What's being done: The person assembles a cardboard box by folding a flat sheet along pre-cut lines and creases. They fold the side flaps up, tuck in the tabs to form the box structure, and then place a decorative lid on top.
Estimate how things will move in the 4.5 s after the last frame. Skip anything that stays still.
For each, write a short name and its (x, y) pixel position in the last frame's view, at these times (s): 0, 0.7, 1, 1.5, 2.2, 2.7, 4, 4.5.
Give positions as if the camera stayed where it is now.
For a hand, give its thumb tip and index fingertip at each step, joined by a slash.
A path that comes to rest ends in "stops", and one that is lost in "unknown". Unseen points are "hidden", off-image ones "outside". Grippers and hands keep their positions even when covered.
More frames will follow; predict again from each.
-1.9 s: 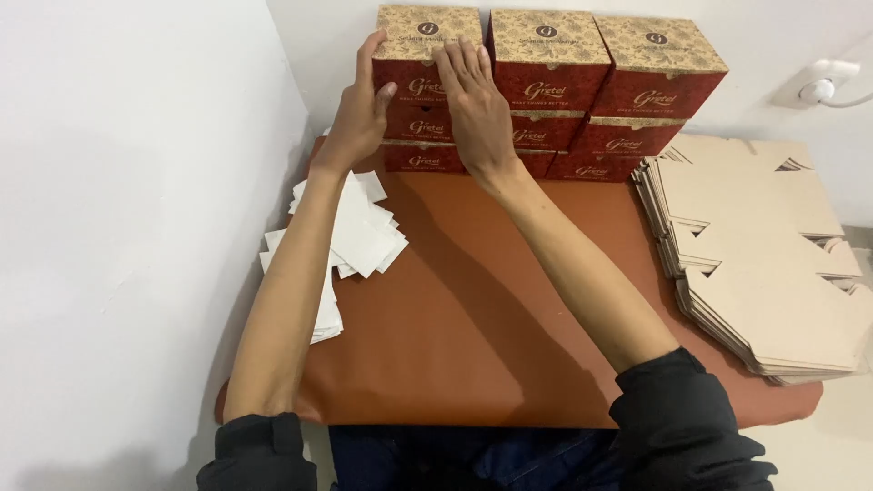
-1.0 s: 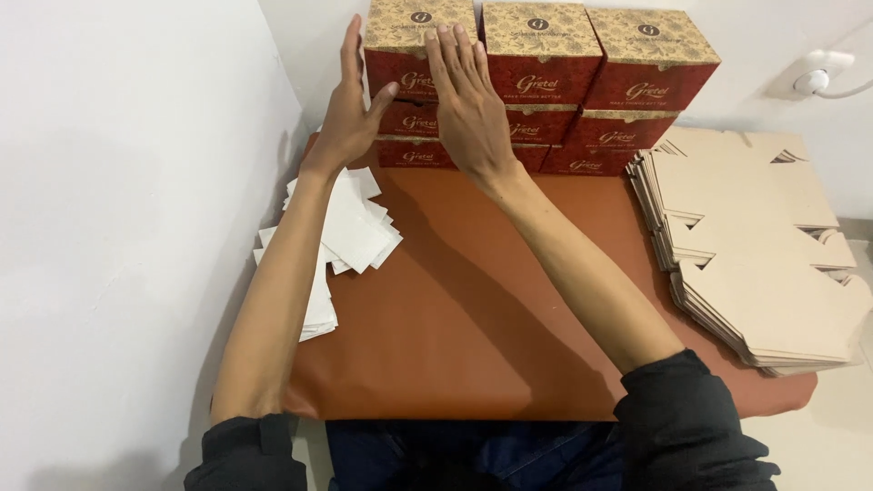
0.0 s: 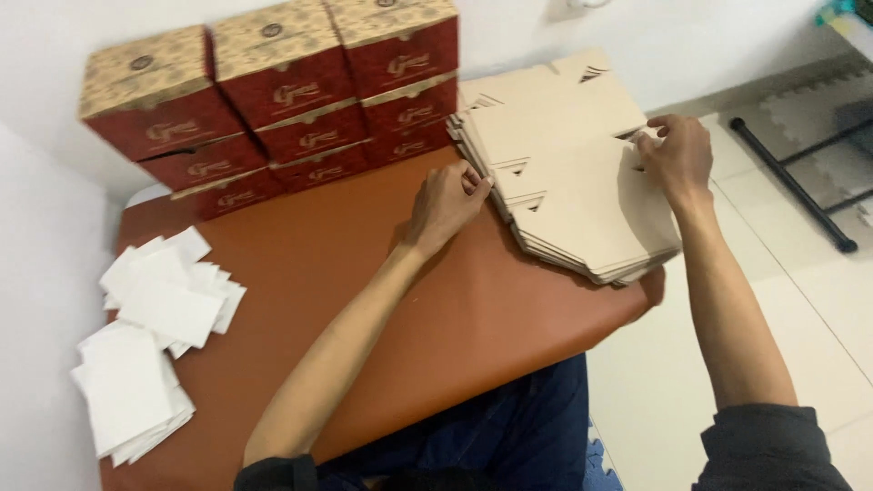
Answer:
die-cut cardboard box sheet with red printed side: (566, 157) (568, 152) (598, 155) (577, 189) (524, 258) (430, 300) (371, 306) (369, 307)
left hand: (486, 182)/(478, 188) (513, 188)/(485, 188) (508, 166)/(480, 182) (494, 168)/(490, 165) (443, 255)/(429, 217) (346, 317)/(326, 275) (320, 369)/(282, 350) (320, 369)/(281, 346)
right hand: (643, 136)/(653, 122) (640, 131)/(653, 121) (670, 98)/(680, 107) (661, 146)/(678, 132) (603, 263)/(598, 214) (503, 279)/(486, 249) (462, 341)/(477, 296) (414, 379)/(412, 328)

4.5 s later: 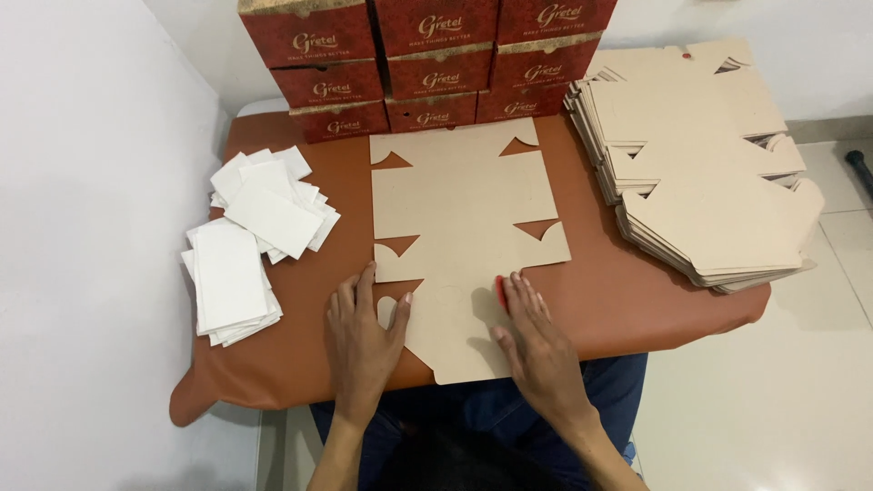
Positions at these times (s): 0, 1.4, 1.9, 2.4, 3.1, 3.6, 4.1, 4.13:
left hand: (406, 296)/(372, 264) (476, 350)/(460, 300) (492, 361)/(464, 301) (447, 337)/(428, 284) (469, 392)/(453, 341) (462, 354)/(452, 343) (464, 357)/(454, 343) (464, 357)/(456, 336)
right hand: (495, 329)/(507, 280) (494, 328)/(489, 292) (497, 331)/(491, 292) (525, 321)/(528, 272) (511, 396)/(507, 339) (498, 345)/(513, 339) (496, 346)/(506, 327) (499, 346)/(507, 324)

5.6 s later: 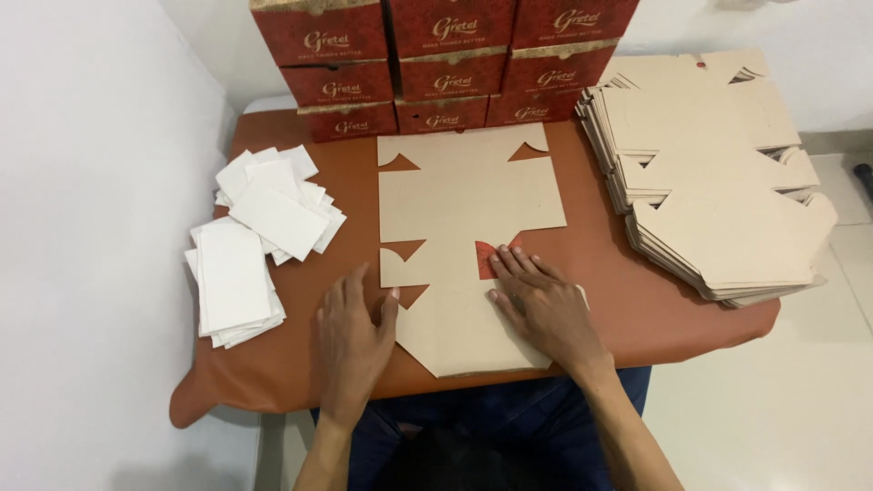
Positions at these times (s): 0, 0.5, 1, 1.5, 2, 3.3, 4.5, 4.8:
die-cut cardboard box sheet with red printed side: (472, 252) (480, 252) (479, 252) (476, 252) (470, 250) (485, 300) (470, 222) (470, 223)
left hand: (392, 293)/(367, 268) (455, 283)/(436, 239) (495, 305)/(463, 263) (481, 306)/(463, 260) (420, 275)/(436, 234) (386, 343)/(413, 343) (415, 194)/(399, 182) (423, 217)/(392, 183)
right hand: (492, 294)/(493, 253) (491, 287)/(491, 260) (492, 288)/(491, 259) (490, 289)/(489, 259) (523, 273)/(518, 233) (593, 343)/(578, 340) (505, 199)/(528, 153) (503, 201)/(529, 158)

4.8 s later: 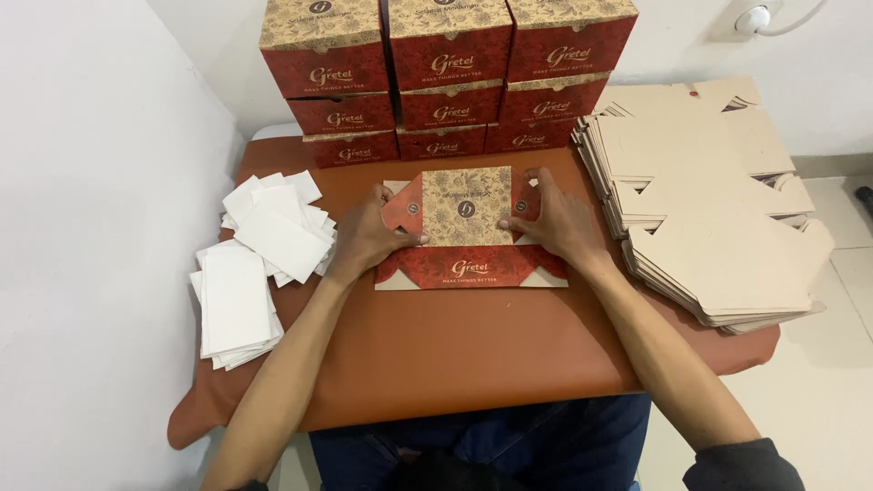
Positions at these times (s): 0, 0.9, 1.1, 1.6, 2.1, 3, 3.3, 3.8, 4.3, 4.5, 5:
die-cut cardboard box sheet with red printed side: (469, 247) (469, 224) (469, 223) (465, 225) (469, 231) (470, 228) (472, 245) (477, 261) (456, 277) (450, 268) (456, 242)
left hand: (423, 241)/(393, 207) (425, 215)/(412, 190) (416, 223)/(415, 211) (385, 257)/(425, 239) (427, 263)/(457, 241) (459, 266)/(479, 236) (465, 280)/(479, 255) (465, 294)/(477, 279) (448, 284)/(448, 263) (450, 293)/(443, 251) (452, 262)/(458, 230)
right hand: (502, 226)/(527, 184) (506, 205)/(517, 185) (507, 215)/(508, 193) (542, 265)/(497, 236) (530, 259)/(492, 240) (498, 209)/(494, 191) (512, 212)/(523, 211) (502, 223)/(477, 216) (523, 258)/(510, 247) (520, 275)/(509, 266) (511, 296)/(504, 290)

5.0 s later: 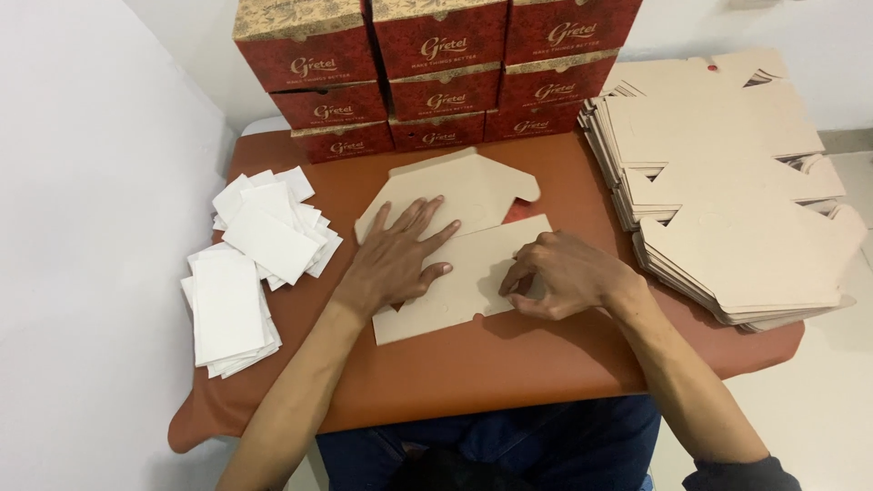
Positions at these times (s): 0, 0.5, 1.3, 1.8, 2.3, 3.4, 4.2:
die-cut cardboard box sheet with red printed side: (454, 241) (459, 233) (459, 232) (462, 229) (469, 224) (470, 217) (463, 225)
left hand: (451, 262)/(458, 227) (462, 263)/(465, 217) (468, 273)/(469, 216) (462, 262)/(469, 209) (377, 271)/(365, 299) (475, 331)/(454, 289) (417, 315)/(416, 278)
right hand: (513, 299)/(506, 291) (548, 256)/(542, 238) (502, 305)/(496, 263) (482, 309)/(480, 278) (488, 310)/(486, 280) (495, 312)/(491, 278) (536, 301)/(546, 246)

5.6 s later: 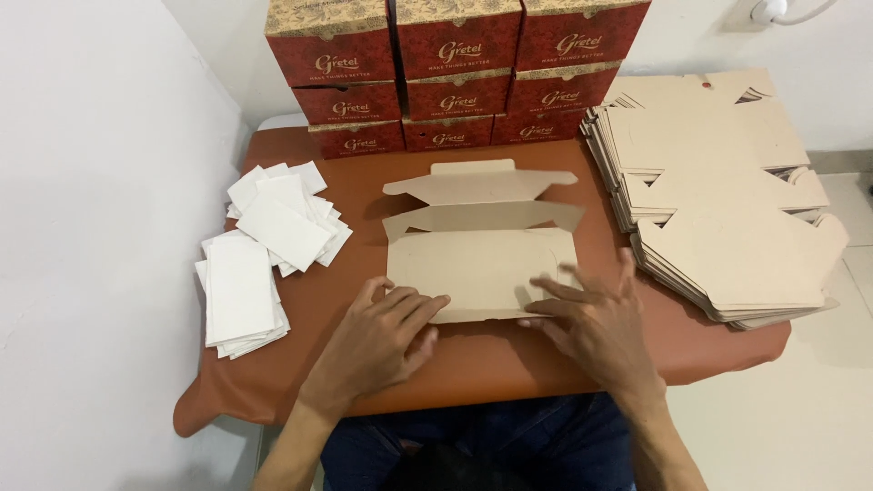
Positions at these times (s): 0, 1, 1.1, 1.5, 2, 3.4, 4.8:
left hand: (435, 331)/(446, 306) (435, 275)/(451, 242) (437, 284)/(466, 263) (470, 317)/(476, 276) (467, 306)/(478, 274) (466, 337)/(473, 327) (471, 344)/(473, 323)
right hand: (524, 320)/(527, 313) (507, 266)/(501, 236) (508, 269)/(492, 252) (499, 283)/(489, 258) (498, 282)/(488, 256) (569, 234)/(555, 214) (553, 234)/(563, 190)

